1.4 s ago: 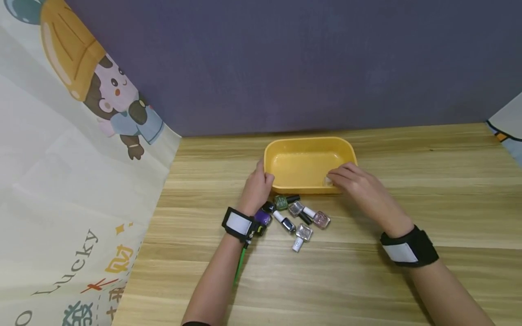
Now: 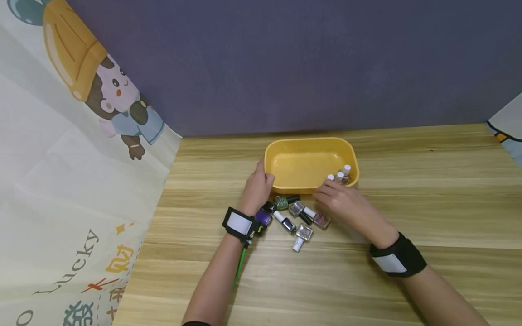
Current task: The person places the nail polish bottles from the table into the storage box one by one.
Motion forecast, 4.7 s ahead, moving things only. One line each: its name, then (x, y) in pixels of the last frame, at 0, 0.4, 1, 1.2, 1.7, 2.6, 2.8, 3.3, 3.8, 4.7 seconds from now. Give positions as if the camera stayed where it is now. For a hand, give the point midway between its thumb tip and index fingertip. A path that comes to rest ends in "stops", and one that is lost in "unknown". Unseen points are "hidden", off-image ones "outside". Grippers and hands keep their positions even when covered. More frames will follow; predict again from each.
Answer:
pink glitter nail polish bottle with white cap: (318, 218) (318, 218) (317, 219) (319, 219) (316, 215) (317, 215) hidden hidden hidden (318, 205)
right hand: (320, 200) (317, 206) (316, 213) (316, 214) (316, 214) (316, 214) (318, 216) (318, 214) (321, 210) (322, 207)

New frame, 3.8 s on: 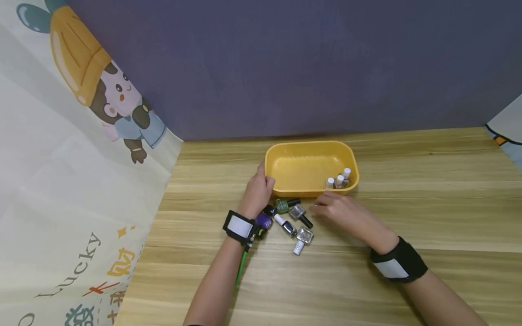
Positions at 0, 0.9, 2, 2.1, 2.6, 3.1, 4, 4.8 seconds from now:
pink glitter nail polish bottle with white cap: hidden (318, 207) (317, 200) (318, 199) (320, 195) (319, 192) (322, 185) (323, 182)
right hand: (321, 213) (322, 210) (325, 202) (325, 202) (325, 200) (326, 198) (327, 192) (330, 186)

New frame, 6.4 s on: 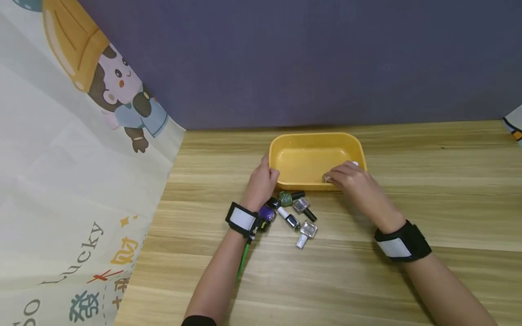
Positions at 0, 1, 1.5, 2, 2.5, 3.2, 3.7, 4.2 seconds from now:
right hand: (332, 181) (330, 177) (321, 181) (311, 198) (310, 206) (313, 213) (322, 211) (321, 208)

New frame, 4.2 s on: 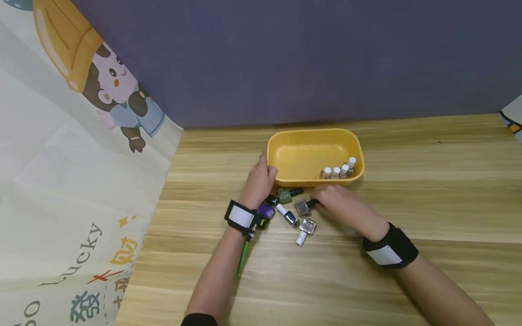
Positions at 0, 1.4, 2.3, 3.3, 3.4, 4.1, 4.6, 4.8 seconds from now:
silver glitter nail polish bottle with black cap: (305, 207) (306, 195) (313, 188) (316, 180) (316, 179) (319, 171) stops
right hand: (319, 204) (314, 194) (322, 188) (327, 181) (328, 180) (331, 174) stops

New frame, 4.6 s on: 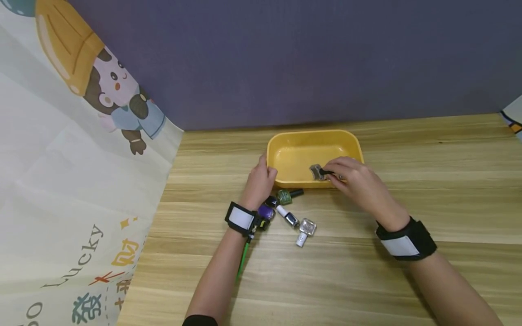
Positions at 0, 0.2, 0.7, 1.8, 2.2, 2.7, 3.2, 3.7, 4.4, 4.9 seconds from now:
right hand: (329, 174) (328, 175) (325, 174) (322, 174) (322, 174) (322, 173) (321, 173) (311, 184) (301, 200) (295, 216)

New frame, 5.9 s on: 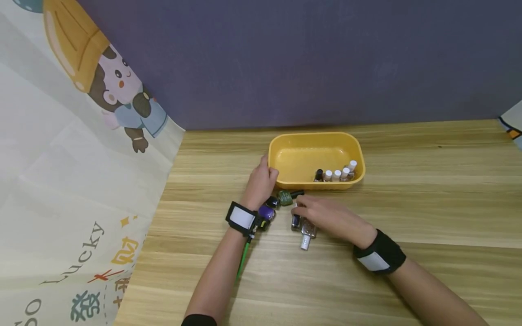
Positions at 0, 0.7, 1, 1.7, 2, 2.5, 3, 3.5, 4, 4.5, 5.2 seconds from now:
dark blue nail polish bottle with white cap: (295, 219) (297, 219) (298, 219) (303, 210) (304, 211) (305, 207) (312, 196) (315, 192) (321, 185) (325, 182) (332, 175)
right hand: (302, 216) (305, 217) (307, 216) (313, 209) (314, 209) (313, 206) (321, 197) (325, 194) (332, 188) (336, 184) (343, 177)

